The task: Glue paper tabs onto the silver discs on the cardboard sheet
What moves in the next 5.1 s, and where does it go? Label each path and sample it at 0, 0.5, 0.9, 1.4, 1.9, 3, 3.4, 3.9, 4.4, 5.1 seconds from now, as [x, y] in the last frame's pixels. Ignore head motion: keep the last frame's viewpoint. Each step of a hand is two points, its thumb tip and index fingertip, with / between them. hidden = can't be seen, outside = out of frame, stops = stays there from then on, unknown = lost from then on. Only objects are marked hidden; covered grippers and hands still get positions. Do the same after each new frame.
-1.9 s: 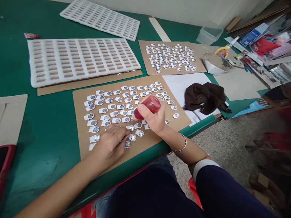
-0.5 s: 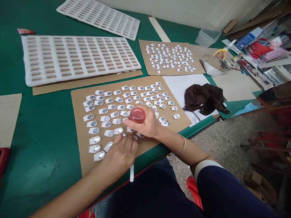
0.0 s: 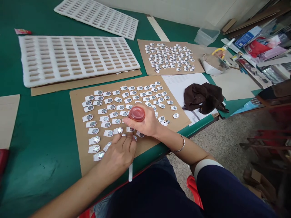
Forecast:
metal tweezers: [131, 162] [129, 162] [127, 160] [127, 160] [127, 160] [114, 146] [111, 143] [110, 141] [110, 141] [109, 139]
left hand: [130, 143]/[136, 141] [130, 142]/[135, 141] [129, 142]/[134, 144] [130, 142]/[135, 143] [130, 142]/[134, 144] [128, 136]/[131, 136] [130, 134]/[131, 133] [130, 134]/[130, 133] stops

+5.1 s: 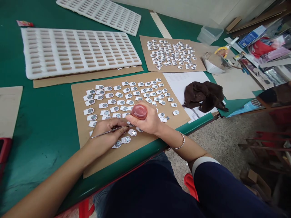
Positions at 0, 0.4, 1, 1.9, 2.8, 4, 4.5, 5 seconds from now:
red glue squeeze bottle: [139, 112] [139, 112] [142, 107] [151, 78] [129, 93] [125, 97] stops
metal tweezers: [109, 132] [108, 132] [109, 132] [109, 130] [124, 140] stops
left hand: [129, 127]/[128, 127] [129, 127]/[129, 127] [129, 127]/[128, 127] [123, 120]/[124, 117] [125, 125]/[130, 125] stops
right hand: [125, 117]/[132, 114] [125, 117]/[132, 114] [130, 110]/[138, 108] [146, 61]/[145, 75] [114, 97]/[122, 96] [111, 103]/[119, 100] [112, 102]/[119, 99] [113, 99]/[120, 96]

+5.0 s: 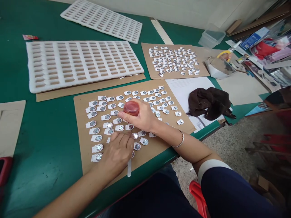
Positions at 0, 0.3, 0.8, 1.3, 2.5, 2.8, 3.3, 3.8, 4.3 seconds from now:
red glue squeeze bottle: [131, 109] [131, 110] [130, 111] [128, 115] [148, 118] [147, 118] stops
metal tweezers: [130, 159] [129, 159] [128, 158] [115, 142] [110, 126] stops
left hand: [130, 140]/[134, 139] [129, 140]/[134, 138] [130, 141]/[134, 140] [129, 133]/[130, 135] [128, 129]/[126, 128] stops
right hand: [117, 115]/[124, 109] [118, 115]/[124, 109] [117, 117]/[122, 108] [116, 123]/[123, 112] [136, 121]/[141, 119] [135, 121]/[140, 119] [135, 122]/[140, 120] stops

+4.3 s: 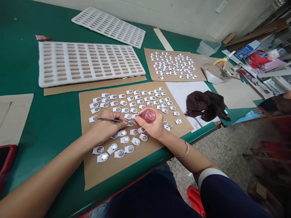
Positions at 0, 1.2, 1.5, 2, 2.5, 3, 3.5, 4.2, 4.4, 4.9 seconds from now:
red glue squeeze bottle: [147, 116] [145, 116] [145, 116] [168, 81] [159, 86] [155, 92] [143, 95] [136, 102] stops
metal tweezers: [113, 121] [113, 120] [112, 120] [104, 114] [109, 120] [111, 125] [122, 137] [129, 142] stops
left hand: [129, 124]/[127, 124] [129, 124]/[127, 124] [129, 124]/[127, 124] [126, 114]/[124, 114] [126, 116]/[125, 115] [125, 120]/[126, 118] [127, 124]/[129, 129] stops
right hand: [135, 119]/[140, 117] [133, 119]/[138, 117] [133, 119]/[138, 116] [173, 65]/[159, 77] [154, 76]/[153, 85] [151, 84]/[151, 92] [132, 92]/[137, 94] [123, 105]/[129, 102] stops

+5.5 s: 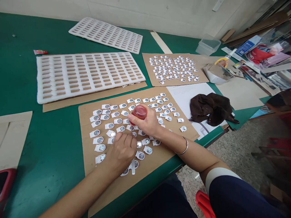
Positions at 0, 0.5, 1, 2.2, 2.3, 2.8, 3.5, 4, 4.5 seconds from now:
red glue squeeze bottle: [139, 113] [140, 113] [142, 114] [146, 116] [146, 116] [145, 117] [143, 120] stops
metal tweezers: [133, 158] [132, 157] [121, 146] [113, 125] stops
left hand: [132, 139]/[135, 143] [131, 140]/[135, 143] [130, 136]/[132, 136] [131, 129]/[127, 130] stops
right hand: [128, 117]/[133, 113] [128, 116]/[134, 112] [130, 117]/[136, 114] [134, 119]/[140, 116] [134, 119]/[140, 116] [133, 121]/[140, 117] [130, 126]/[138, 118] stops

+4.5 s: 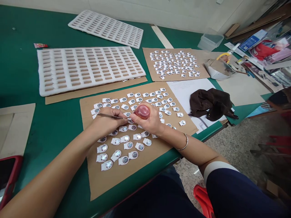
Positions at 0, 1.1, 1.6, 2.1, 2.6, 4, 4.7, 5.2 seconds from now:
red glue squeeze bottle: [142, 112] [141, 112] [141, 112] [164, 96] hidden [164, 71] [148, 76] [144, 82]
metal tweezers: [113, 116] [111, 115] [111, 115] [104, 113] [78, 85] [106, 109] [120, 135] [122, 136]
left hand: [129, 121]/[127, 122] [129, 121]/[126, 121] [129, 120]/[126, 120] [125, 118]/[122, 115] [106, 88]/[100, 86] [126, 101]/[125, 100] [130, 127]/[135, 121] [130, 127]/[136, 122]
right hand: [130, 116]/[136, 112] [128, 115]/[135, 110] [128, 116]/[135, 110] [166, 87]/[161, 91] unknown

